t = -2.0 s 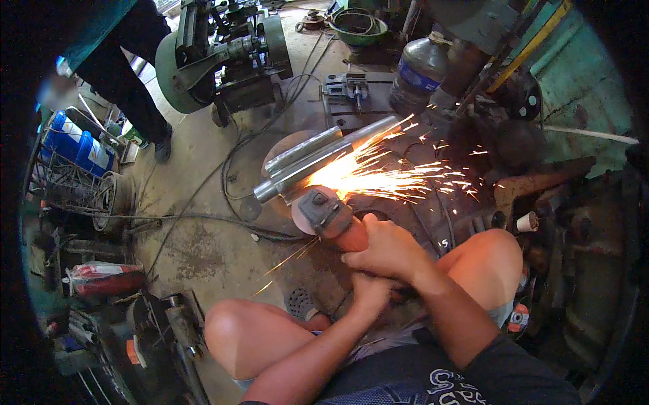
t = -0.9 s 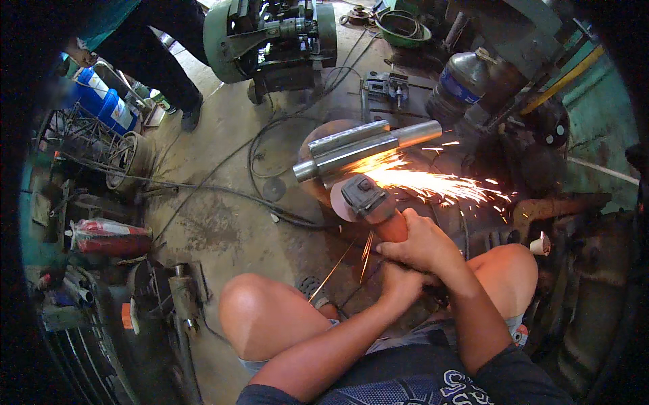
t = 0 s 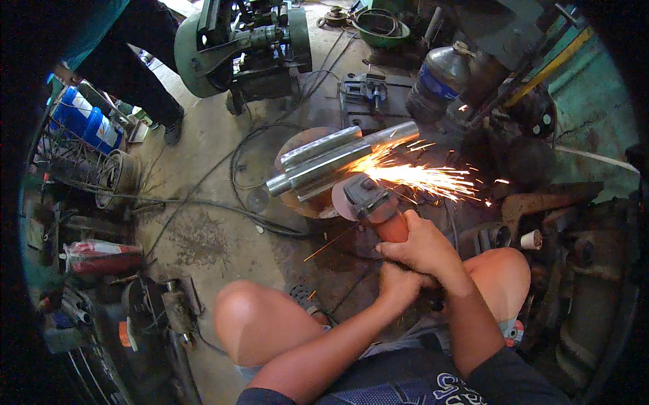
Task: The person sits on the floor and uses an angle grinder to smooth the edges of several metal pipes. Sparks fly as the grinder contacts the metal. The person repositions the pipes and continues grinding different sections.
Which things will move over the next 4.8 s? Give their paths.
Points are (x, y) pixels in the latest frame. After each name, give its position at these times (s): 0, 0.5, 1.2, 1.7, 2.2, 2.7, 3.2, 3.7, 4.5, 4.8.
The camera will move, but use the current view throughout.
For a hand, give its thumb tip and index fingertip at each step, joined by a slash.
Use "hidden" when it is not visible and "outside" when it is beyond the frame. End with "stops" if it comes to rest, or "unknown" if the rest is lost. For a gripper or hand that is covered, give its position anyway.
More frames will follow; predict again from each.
orange and black angle grinder: (391, 227) (397, 225) (362, 242) (347, 244) (391, 229) (383, 235) (345, 249) (355, 246) (404, 232) (429, 215)
left hand: (432, 271)/(417, 247) (438, 268)/(420, 246) (403, 264)/(388, 251) (384, 271)/(371, 256) (422, 257)/(407, 242) (413, 258)/(399, 244) (383, 272)/(370, 261) (386, 266)/(373, 252) (424, 266)/(407, 248) (430, 277)/(415, 241)
right hand: (382, 249)/(402, 226) (389, 243)/(409, 225) (357, 263)/(379, 238) (354, 268)/(370, 241) (388, 246)/(406, 226) (380, 252)/(398, 230) (346, 272)/(363, 243) (356, 268)/(374, 243) (397, 248)/(411, 225) (417, 228)/(421, 220)

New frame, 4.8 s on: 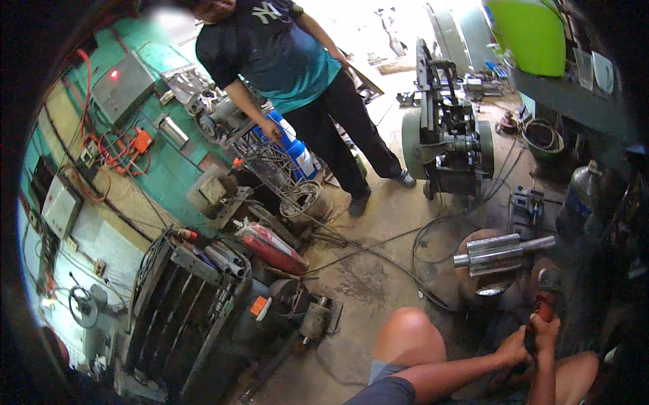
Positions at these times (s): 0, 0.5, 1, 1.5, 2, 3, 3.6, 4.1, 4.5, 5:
orange and black angle grinder: (545, 309) (562, 308) (567, 305) (553, 300) (588, 293) (579, 291) (578, 289) (577, 290) (576, 292) (556, 303)
left hand: (527, 359)/(528, 330) (531, 372)/(535, 337) (535, 369)/(534, 337) (503, 366)/(512, 338) unknown
right hand: (533, 317)/(538, 313) (555, 313)/(557, 306) (567, 298)/(562, 296) (552, 291)/(554, 282) (565, 288)/(562, 283) (576, 287)/(571, 291) (575, 287)/(570, 291) (573, 287)/(569, 292) (571, 289)/(569, 292) (545, 302)/(550, 299)

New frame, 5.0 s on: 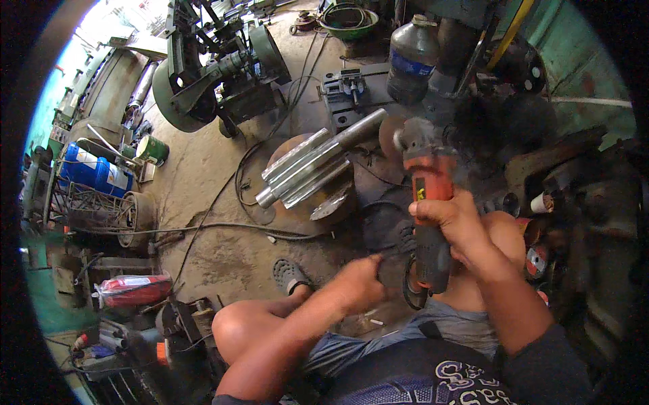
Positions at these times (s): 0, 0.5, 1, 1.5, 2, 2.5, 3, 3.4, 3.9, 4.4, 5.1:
orange and black angle grinder: (432, 197) (385, 226) (368, 232) (356, 237) (340, 244) (389, 217) (367, 231) (341, 243) (366, 230) (388, 216) (341, 240)
left hand: (392, 296)/(382, 259) (415, 287)/(397, 254) (401, 280)/(390, 256) (393, 267)/(386, 257) (379, 263)/(372, 255) (424, 257)/(414, 244) (406, 253)/(395, 246) (384, 259)/(375, 253) (402, 251)/(400, 250) (426, 250)/(417, 244) (384, 256)/(378, 251)
right hand: (413, 206)/(419, 194) (367, 246)/(381, 229) (354, 251)/(375, 228) (346, 257)/(366, 228) (336, 265)/(354, 238) (378, 238)/(394, 213) (360, 255)/(375, 226) (338, 268)/(352, 238) (359, 255)/(375, 225) (380, 239)/(395, 213) (339, 267)/(352, 236)

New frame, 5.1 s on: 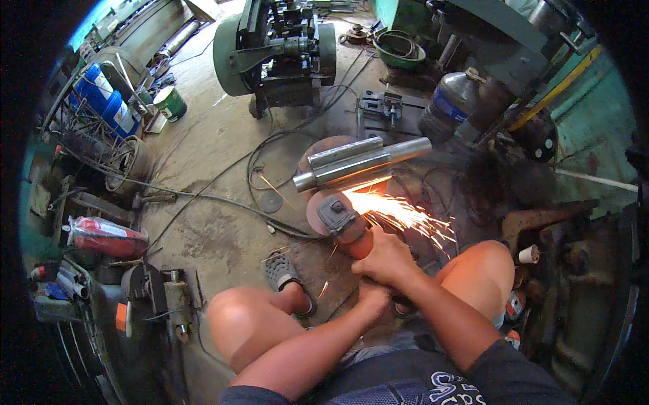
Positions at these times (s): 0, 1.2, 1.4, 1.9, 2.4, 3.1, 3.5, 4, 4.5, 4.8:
orange and black angle grinder: (359, 244) (391, 238) (374, 242) (359, 244) (396, 234) (364, 244) (365, 241) (405, 231) (395, 234) (370, 240)
left hand: (393, 269)/(385, 264) (421, 261)/(415, 257) (406, 268)/(399, 266) (396, 271)/(386, 264) (427, 260)/(418, 255) (399, 268)/(391, 262) (404, 269)/(394, 260) (435, 269)/(423, 261) (428, 264)/(417, 260) (404, 267)/(399, 265)
right hand: (358, 268)/(374, 241) (387, 258)/(402, 234) (373, 263)/(388, 237) (360, 267)/(376, 241) (392, 253)/(406, 230) (366, 264)/(382, 239) (369, 262)/(385, 238) (402, 247)/(418, 229) (393, 252)/(408, 231) (373, 262)/(387, 237)

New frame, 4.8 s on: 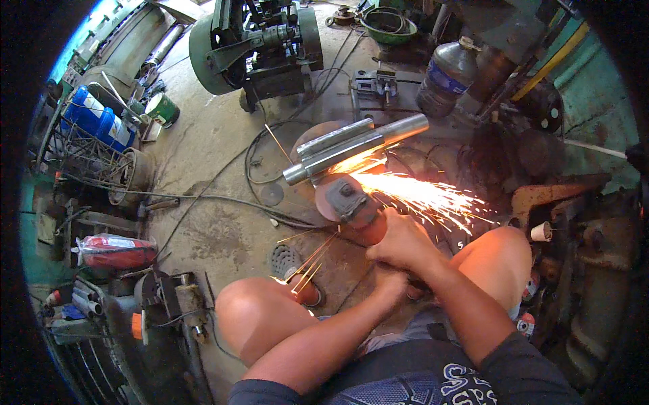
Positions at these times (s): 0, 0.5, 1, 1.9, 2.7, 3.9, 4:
orange and black angle grinder: (371, 228) (365, 230) (412, 212) (370, 229) (413, 210) (373, 231) (376, 229)
left hand: (410, 253)/(405, 251) (407, 255)/(401, 247) (449, 258)/(440, 246) (416, 253)/(406, 248) (453, 266)/(446, 249) (417, 263)/(404, 249) (421, 260)/(409, 248)
right hand: (373, 252)/(387, 224) (370, 254)/(385, 226) (408, 232)/(423, 210) (367, 254)/(383, 225) (408, 233)/(423, 211) (376, 254)/(393, 230) (381, 252)/(397, 227)

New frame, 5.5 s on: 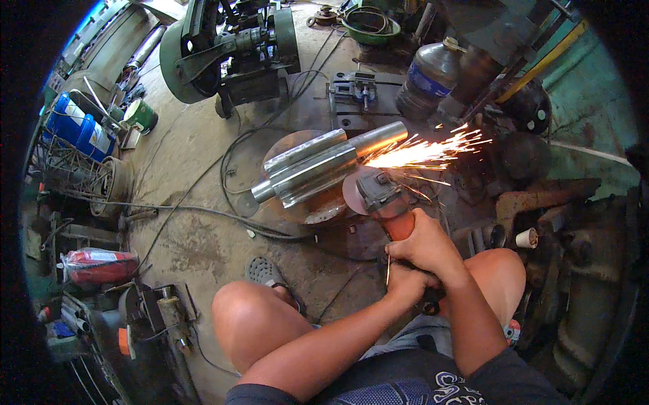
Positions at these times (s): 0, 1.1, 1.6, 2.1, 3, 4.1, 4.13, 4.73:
orange and black angle grinder: (399, 225) (338, 250) (352, 244) (389, 230) (368, 238) (371, 243) (373, 241) (374, 237)
left hand: (435, 277)/(429, 265) (386, 275)/(375, 266) (401, 272)/(386, 260) (424, 261)/(416, 255) (410, 266)/(399, 261) stops
right hand: (391, 248)/(409, 224) (340, 276)/(358, 246) (356, 269)/(373, 241) (384, 252)/(402, 227) (362, 263)/(380, 234) (366, 266)/(385, 238) (368, 264)/(388, 236) (370, 257)/(390, 231)

